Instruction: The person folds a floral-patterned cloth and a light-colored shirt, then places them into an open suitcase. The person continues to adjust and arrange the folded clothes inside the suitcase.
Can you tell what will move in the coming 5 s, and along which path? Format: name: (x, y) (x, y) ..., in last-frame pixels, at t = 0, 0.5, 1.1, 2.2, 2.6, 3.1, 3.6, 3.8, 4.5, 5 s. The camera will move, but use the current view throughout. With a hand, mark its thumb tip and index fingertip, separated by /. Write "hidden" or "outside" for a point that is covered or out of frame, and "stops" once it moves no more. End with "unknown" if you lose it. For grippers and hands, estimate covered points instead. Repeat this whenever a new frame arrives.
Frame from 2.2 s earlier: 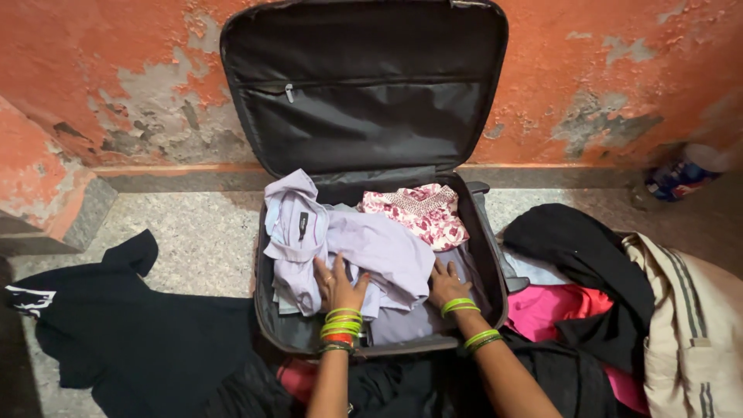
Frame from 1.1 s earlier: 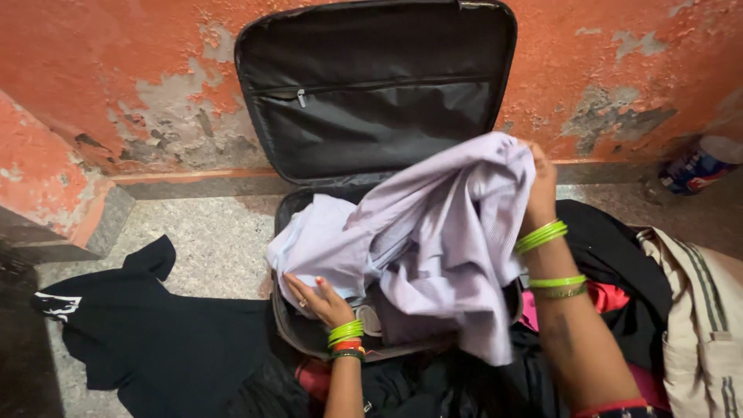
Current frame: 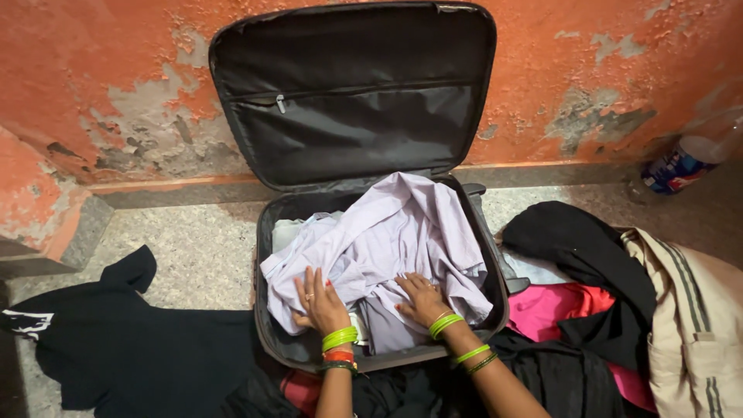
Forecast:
light lavender striped shirt: (377, 253) (377, 267) (378, 270) (382, 273) (381, 275) (381, 274) (363, 267) (351, 258) (337, 233) (368, 257)
left hand: (330, 283)/(322, 272) (368, 295)/(366, 296) (398, 311)/(385, 279) (331, 303)/(330, 298) (331, 302)/(329, 297) (331, 303)/(326, 293) (260, 288)/(254, 275) (208, 311)/(186, 280) (198, 300)/(68, 275) (320, 250)/(302, 226)
right hand: (398, 308)/(398, 279) (409, 284)/(421, 250) (413, 292)/(416, 290) (427, 289)/(426, 271) (434, 289)/(426, 268) (443, 275)/(442, 254) (472, 237)/(465, 228) (530, 201)/(529, 198) (662, 95)/(683, 65) (419, 237)/(423, 202)

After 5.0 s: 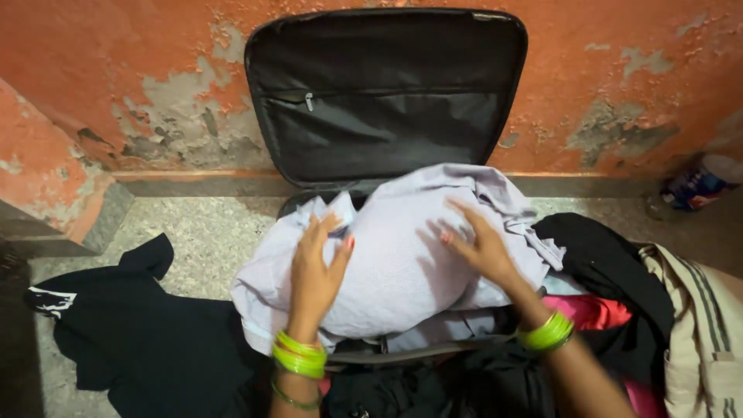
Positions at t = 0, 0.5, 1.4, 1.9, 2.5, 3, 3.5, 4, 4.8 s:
light lavender striped shirt: (395, 253) (395, 259) (409, 251) (407, 241) (410, 245) (408, 241) (402, 246) (406, 258) (371, 246)
left hand: (350, 243)/(333, 218) (292, 319)/(226, 339) (308, 289)/(285, 257) (342, 282)/(313, 272) (368, 307)/(347, 311) (323, 288)/(328, 293) (329, 255)/(310, 231) (355, 295)/(360, 295) (238, 276)/(258, 251)
right hand: (445, 238)/(451, 203) (423, 322)/(427, 291) (454, 291)/(446, 290) (430, 271)/(427, 265) (431, 295)/(435, 315) (453, 273)/(447, 274) (452, 262)/(446, 265) (418, 328)/(415, 305) (503, 247)/(508, 223)

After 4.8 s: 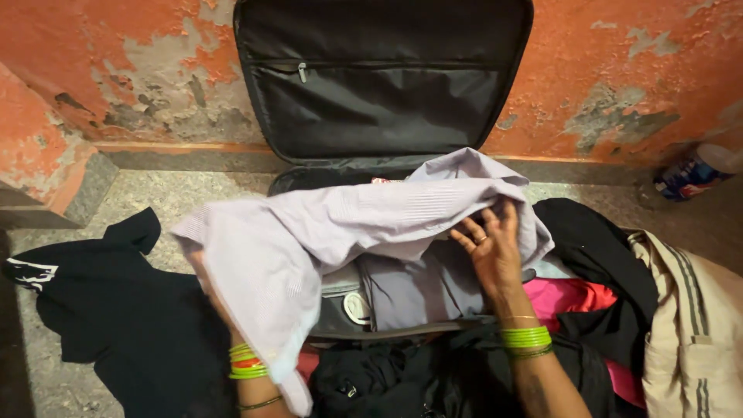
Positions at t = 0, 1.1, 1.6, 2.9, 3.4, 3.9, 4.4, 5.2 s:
light lavender striped shirt: (366, 223) (388, 242) (372, 255) (380, 244) (402, 84) (391, 232) (397, 209) (391, 213)
left hand: (228, 249)/(249, 224) (332, 274)/(326, 274) (209, 291)/(221, 271) (275, 281)/(261, 284) (247, 105)/(238, 98) (271, 323)/(263, 304) (265, 278)/(249, 228) (269, 255)/(256, 250)
right hand: (498, 227)/(503, 204) (420, 283)/(428, 246) (453, 250)/(501, 218) (464, 282)/(463, 267) (633, 109)/(642, 91) (532, 295)/(531, 280) (540, 231)/(547, 228) (413, 283)/(412, 260)

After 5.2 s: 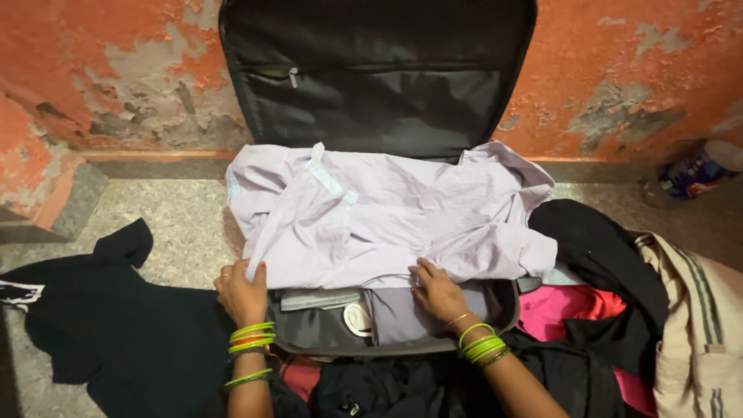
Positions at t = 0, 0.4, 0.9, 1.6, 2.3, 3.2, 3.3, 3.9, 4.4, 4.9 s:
light lavender striped shirt: (389, 218) (387, 232) (378, 244) (384, 241) (385, 241) (390, 245) (390, 246) (399, 248) (389, 248) (380, 245)
left hand: (263, 265)/(249, 260) (225, 272)/(216, 273) (347, 291)/(343, 273) (326, 275)/(322, 272) (317, 276)/(312, 275) (316, 273)/(310, 272) (316, 273)/(310, 272) (334, 287)/(326, 287) (335, 266)/(314, 242) (377, 300)/(370, 273)
right hand: (414, 291)/(412, 267) (413, 283)/(420, 275) (410, 297)/(418, 291) (441, 282)/(440, 274) (569, 301)/(573, 286) (561, 299)/(562, 295) (563, 300)/(566, 303) (634, 329)/(631, 326) (569, 256)/(580, 228) (543, 252)/(540, 253)

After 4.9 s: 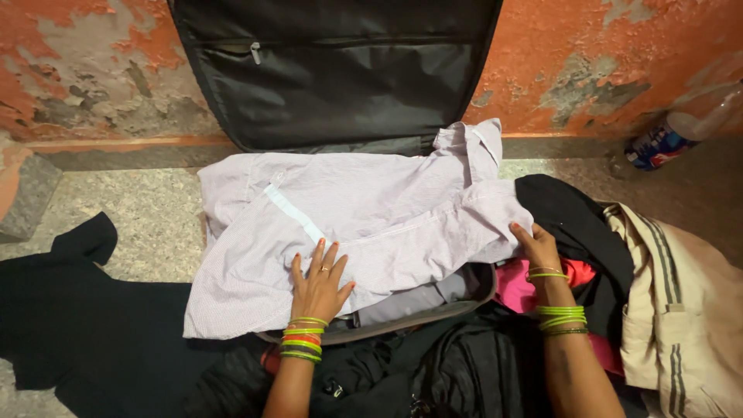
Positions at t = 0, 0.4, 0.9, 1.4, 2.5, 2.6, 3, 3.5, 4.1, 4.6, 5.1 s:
light lavender striped shirt: (354, 229) (385, 242) (409, 245) (412, 242) (418, 247) (420, 246) (417, 243) (418, 245) (420, 243) stops
left hand: (353, 284)/(344, 257) (358, 282)/(351, 250) (343, 275)/(335, 252) (322, 291)/(305, 272) (283, 257)/(276, 265) (275, 260)/(276, 260) (288, 280)/(286, 269) (298, 292)/(289, 278) (279, 291)/(281, 278) (274, 308)/(262, 295) (265, 259)/(246, 250)
right hand: (513, 226)/(511, 227) (616, 236)/(613, 243) (484, 257)/(501, 228) (362, 299)/(349, 258) (358, 288)/(361, 260) (357, 294)/(357, 269) (356, 291)/(359, 271) (358, 295)/(360, 282) (363, 288)/(363, 295) (388, 268)/(390, 274) (396, 256)/(395, 260)

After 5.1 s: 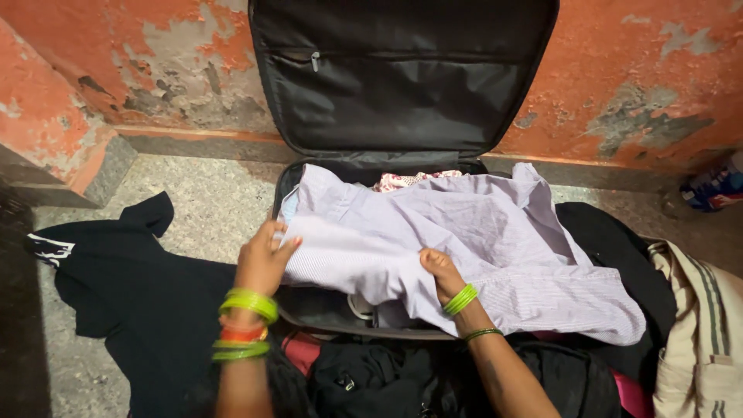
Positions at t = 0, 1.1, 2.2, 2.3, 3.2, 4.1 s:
light lavender striped shirt: (450, 250) (445, 247) (446, 249) (446, 249) (446, 250) (397, 254)
left hand: (298, 242)/(283, 232) (316, 270)/(307, 263) (312, 234)/(280, 205) (315, 236)/(280, 208) (321, 239)/(285, 225) (249, 260)/(226, 221)
right hand: (421, 259)/(420, 264) (390, 281)/(389, 270) (374, 305)/(362, 273) (375, 305)/(363, 274) (375, 303)/(364, 273) (398, 273)/(394, 242)

